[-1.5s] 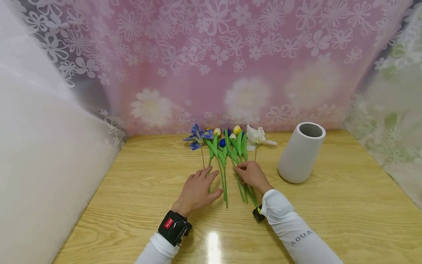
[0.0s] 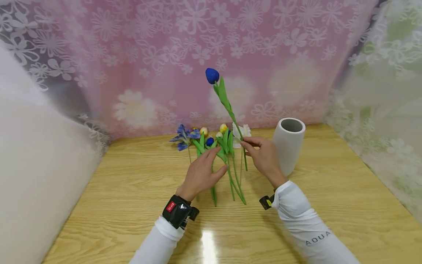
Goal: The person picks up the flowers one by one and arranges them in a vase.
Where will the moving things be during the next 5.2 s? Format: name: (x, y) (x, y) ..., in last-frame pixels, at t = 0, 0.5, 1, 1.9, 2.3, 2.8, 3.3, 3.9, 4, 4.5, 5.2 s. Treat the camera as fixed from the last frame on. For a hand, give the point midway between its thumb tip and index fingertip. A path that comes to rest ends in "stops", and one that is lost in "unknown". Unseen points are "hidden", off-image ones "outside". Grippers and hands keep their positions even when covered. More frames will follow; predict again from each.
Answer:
blue tulip: (231, 113) (243, 91) (226, 86) (256, 79) (273, 87) (281, 93) (277, 117) stops
left hand: (227, 157) (239, 152) (241, 149) (245, 150) (245, 152) (244, 155) (241, 156) (230, 159) (227, 160) (216, 163) (209, 168)
right hand: (243, 141) (255, 125) (259, 108) (283, 106) (292, 113) (296, 116) (299, 117) (272, 129) (264, 132) (238, 150) (230, 162)

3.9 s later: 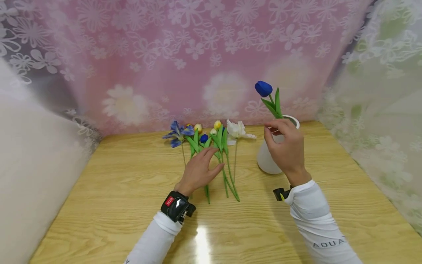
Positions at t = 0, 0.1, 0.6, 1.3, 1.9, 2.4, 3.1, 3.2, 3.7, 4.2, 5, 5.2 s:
yellow tulip: (220, 142) (220, 142) (220, 142) (220, 142) (213, 148) (215, 148) (218, 137) (217, 133) (211, 129) (214, 117) (231, 101) (242, 96)
left hand: (224, 157) (222, 157) (210, 161) (203, 165) (200, 167) (200, 167) (202, 163) (203, 162) (209, 157) (210, 155) (213, 152) (216, 152)
right hand: (267, 127) (259, 130) (233, 148) (225, 160) (227, 166) (224, 164) (228, 153) (228, 150) (235, 137) (244, 126) (259, 111) (266, 111)

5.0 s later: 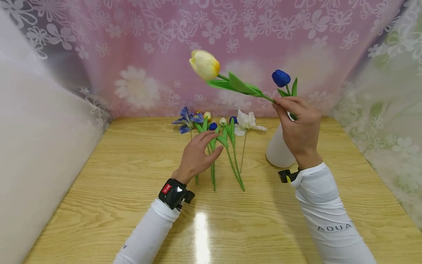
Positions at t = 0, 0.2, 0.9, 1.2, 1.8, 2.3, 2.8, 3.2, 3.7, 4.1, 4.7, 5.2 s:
yellow tulip: (249, 89) (260, 84) (289, 83) (295, 84) (295, 98) stops
blue tulip: (233, 141) (233, 141) (233, 141) (233, 141) (233, 141) (233, 141) (233, 141) (233, 141) (227, 139) (229, 139) (228, 135) (222, 123)
left hand: (223, 141) (226, 142) (233, 148) (239, 149) (230, 151) (214, 153) (204, 157) (200, 158) (199, 160) (200, 160) (198, 159) (199, 155)
right hand: (276, 102) (283, 103) (297, 107) (300, 109) (282, 124) (249, 140) (237, 149) (239, 149) (238, 153) (237, 157) (236, 153) (235, 142)

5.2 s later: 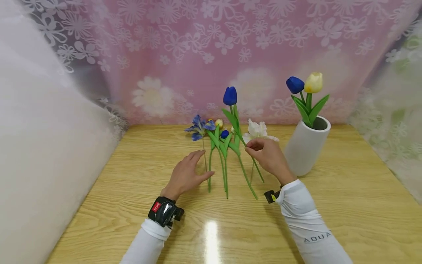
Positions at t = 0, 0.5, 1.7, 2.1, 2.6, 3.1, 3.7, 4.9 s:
blue tulip: (239, 131) (252, 115) (280, 98) (297, 94) (311, 93) (324, 90) (307, 115) (307, 115)
left hand: (212, 161) (215, 160) (225, 154) (227, 154) (231, 157) (235, 160) (231, 162) (219, 163)
right hand: (248, 149) (261, 133) (294, 110) (308, 104) (316, 107) (324, 113) (318, 131) (251, 157)

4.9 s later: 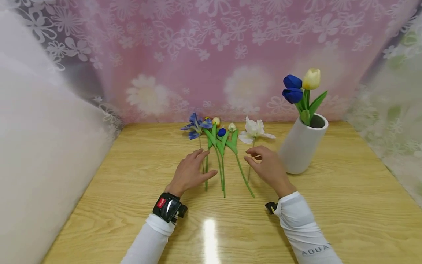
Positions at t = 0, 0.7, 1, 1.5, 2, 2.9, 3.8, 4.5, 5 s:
cream white tulip: (235, 150) (235, 150) (235, 150) (235, 149) (235, 147) (242, 120) (269, 98) (286, 99) (308, 91)
left hand: (215, 162) (207, 164) (205, 164) (204, 162) (205, 163) (210, 162) (218, 160) (223, 157) (226, 159)
right hand: (248, 155) (239, 160) (242, 165) (242, 165) (241, 158) (245, 145) (286, 123) (306, 108) (316, 109)

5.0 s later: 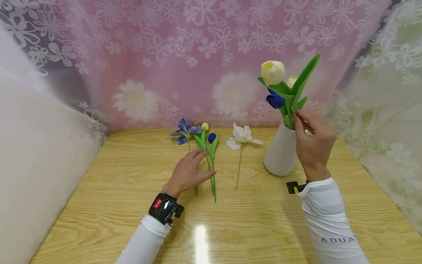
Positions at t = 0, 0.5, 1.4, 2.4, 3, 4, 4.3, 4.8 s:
cream white tulip: (290, 96) (300, 105) (297, 108) stops
blue tulip: (212, 159) (212, 159) (212, 159) (212, 159) (213, 159) (222, 153) (219, 140) (220, 137)
left hand: (215, 162) (218, 163) (208, 166) (193, 168) (191, 167) (194, 167) (197, 166) (200, 163)
right hand: (297, 113) (305, 117) (253, 152) (217, 167) (218, 170) (225, 161) (224, 154) (231, 142)

